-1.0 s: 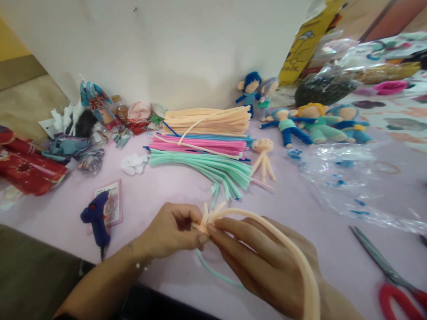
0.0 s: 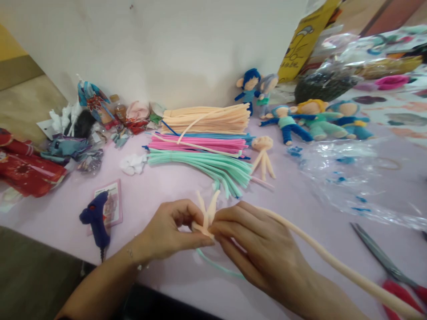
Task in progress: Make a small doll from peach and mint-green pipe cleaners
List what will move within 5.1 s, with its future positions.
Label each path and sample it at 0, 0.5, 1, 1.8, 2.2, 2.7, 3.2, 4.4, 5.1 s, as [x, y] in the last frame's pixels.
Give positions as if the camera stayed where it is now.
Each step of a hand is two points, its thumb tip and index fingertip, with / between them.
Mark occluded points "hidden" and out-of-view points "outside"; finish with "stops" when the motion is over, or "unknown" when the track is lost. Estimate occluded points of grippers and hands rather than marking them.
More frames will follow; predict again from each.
unfinished peach pipe cleaner doll with mint-green strand: [206, 222] [206, 221] [210, 216] [206, 211] [207, 212] [201, 205] [203, 207] [189, 190] [206, 207]
left hand: [220, 242]/[200, 227] [217, 239]/[202, 235] [214, 233]/[202, 233] [205, 221]/[201, 221] [211, 224]/[203, 226] [211, 218]/[203, 221] [210, 221]/[202, 226] [188, 198]/[182, 208] [209, 218]/[205, 223]
right hand: [218, 225]/[211, 234] [222, 227]/[212, 238] [230, 221]/[224, 231] [220, 220]/[207, 224] [218, 219]/[212, 227] [215, 220]/[211, 225] [218, 220]/[224, 237] [247, 210]/[239, 215] [223, 216]/[215, 226]

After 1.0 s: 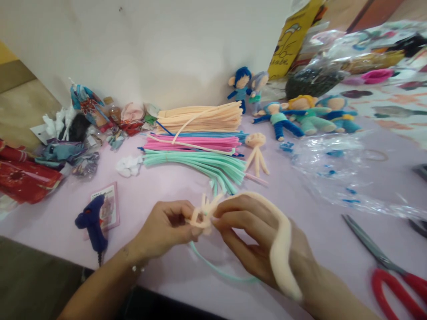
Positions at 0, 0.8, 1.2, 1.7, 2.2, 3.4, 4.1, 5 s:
unfinished peach pipe cleaner doll with mint-green strand: [204, 214] [200, 210] [202, 210] [196, 204] [198, 206] [183, 189] [200, 206] [202, 215]
left hand: [208, 231]/[197, 232] [199, 219]/[196, 220] [205, 222]/[198, 224] [205, 216]/[198, 219] [204, 219]/[197, 225] [183, 198]/[177, 207] [203, 216]/[199, 222] [210, 228]/[203, 236]
right hand: [223, 219]/[218, 229] [214, 218]/[202, 222] [212, 217]/[207, 225] [210, 218]/[206, 223] [213, 217]/[218, 234] [239, 206]/[231, 212] [216, 214]/[209, 223] [217, 217]/[207, 228]

